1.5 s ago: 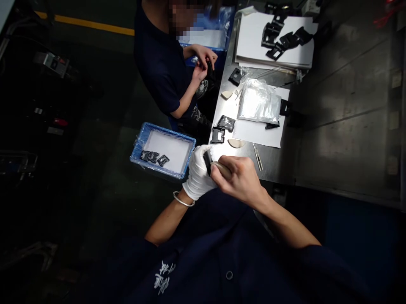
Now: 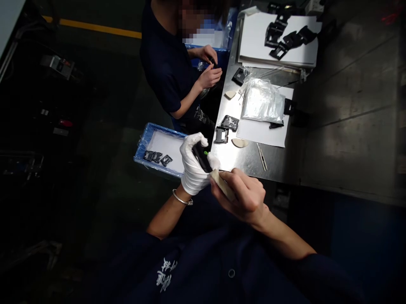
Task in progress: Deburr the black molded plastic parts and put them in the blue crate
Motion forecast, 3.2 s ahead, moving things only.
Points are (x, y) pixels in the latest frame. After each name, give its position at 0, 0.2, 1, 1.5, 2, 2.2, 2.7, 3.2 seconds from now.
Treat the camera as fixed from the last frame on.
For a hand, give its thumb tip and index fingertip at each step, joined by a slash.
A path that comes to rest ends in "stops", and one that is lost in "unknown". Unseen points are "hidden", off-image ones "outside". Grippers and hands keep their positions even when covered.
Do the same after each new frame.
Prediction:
black molded plastic part: (202, 157) (206, 158) (208, 160) (187, 153) (198, 157) (194, 154) (200, 157) (201, 156)
beige deburring pad: (222, 184) (221, 176) (224, 171) (226, 182) (213, 172) (212, 176) (217, 174) (217, 174)
left hand: (219, 153)/(201, 137) (215, 155)/(208, 144) (216, 158)/(205, 141) (204, 154)/(184, 132) (206, 154)/(195, 136) (206, 151)/(189, 133) (214, 156)/(198, 138) (216, 157)/(201, 140)
right hand: (215, 182)/(217, 179) (212, 176)/(218, 178) (212, 173)/(223, 177) (214, 181)/(223, 184) (204, 173)/(213, 176) (203, 175)/(213, 179) (207, 170)/(217, 173) (208, 169)/(217, 173)

